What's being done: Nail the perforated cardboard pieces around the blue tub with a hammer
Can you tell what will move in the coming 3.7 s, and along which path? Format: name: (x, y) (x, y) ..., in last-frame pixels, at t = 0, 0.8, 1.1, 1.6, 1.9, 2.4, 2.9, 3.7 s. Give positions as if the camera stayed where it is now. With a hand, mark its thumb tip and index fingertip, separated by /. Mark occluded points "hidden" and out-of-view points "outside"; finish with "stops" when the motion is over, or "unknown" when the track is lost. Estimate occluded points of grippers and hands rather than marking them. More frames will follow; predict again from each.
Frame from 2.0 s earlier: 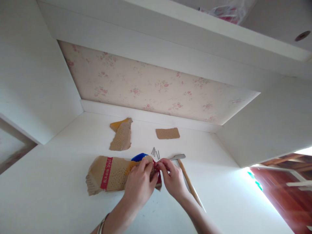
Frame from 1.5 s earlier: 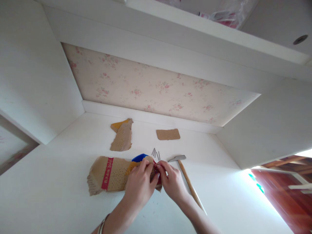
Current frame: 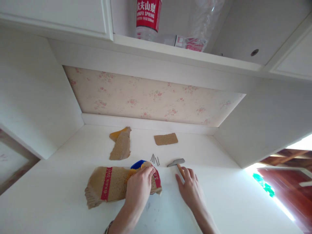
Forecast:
hammer with wooden handle: (183, 174) (170, 179) (169, 180) (168, 181) (169, 181) (170, 182) (171, 182) (169, 184)
left hand: (152, 170)/(154, 172) (153, 170)/(155, 174) (153, 170)/(155, 174) (153, 171)/(156, 173) (153, 171)/(155, 174) (152, 172)/(155, 174) (153, 172)/(155, 175) (155, 176)/(152, 170)
right hand: (178, 175)/(178, 169) (173, 185)/(173, 199) (172, 188)/(172, 199) (171, 189)/(171, 201) stops

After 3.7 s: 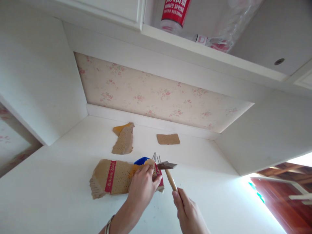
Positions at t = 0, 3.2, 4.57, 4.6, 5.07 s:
hammer with wooden handle: (173, 183) (192, 189) stops
right hand: (174, 190)/(173, 200) (172, 166)/(169, 164) (164, 173)/(158, 177) stops

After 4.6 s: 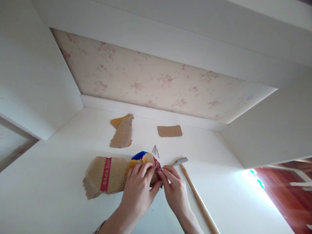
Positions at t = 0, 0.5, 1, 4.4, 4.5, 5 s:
hammer with wooden handle: (193, 187) (193, 187) (190, 183) (181, 193) (182, 190) (182, 179)
left hand: (156, 180)/(157, 169) (161, 169)/(165, 170) (160, 170)/(162, 171) (160, 178)/(160, 166) (160, 178)/(160, 166) (158, 183)/(162, 186)
right hand: (162, 172)/(156, 175) (162, 172)/(155, 175) (188, 186)/(189, 182) (175, 198)/(180, 214) (175, 195)/(182, 211) (181, 183)/(180, 187)

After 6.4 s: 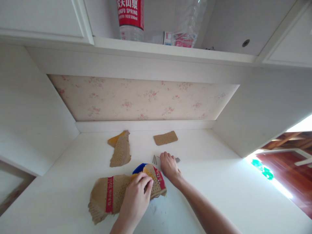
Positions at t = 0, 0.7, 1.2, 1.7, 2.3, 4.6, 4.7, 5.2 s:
hammer with wooden handle: (177, 160) (177, 160) (185, 181) (185, 182) (180, 172) (175, 189) stops
small metal nail: (158, 163) (157, 166) (152, 167) stops
left hand: (150, 181)/(154, 183) (152, 169)/(158, 170) stops
right hand: (158, 160)/(160, 156) (162, 168)/(163, 166) (188, 183)/(187, 188) (191, 196)/(191, 196) (182, 184)/(183, 197) (176, 206)/(180, 218) stops

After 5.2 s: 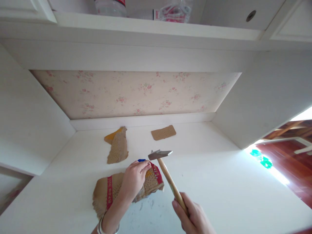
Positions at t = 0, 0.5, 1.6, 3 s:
hammer with wooden handle: (171, 183) (169, 185) (171, 181) (178, 176)
right hand: (172, 199)/(177, 211) (171, 201)/(178, 213) (171, 194)/(179, 207) (167, 176)/(172, 180)

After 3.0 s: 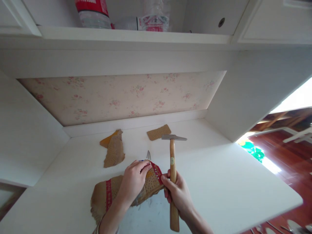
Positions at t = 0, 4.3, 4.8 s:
left hand: (149, 164)/(152, 163) (153, 172)/(153, 165) (153, 173)/(153, 163)

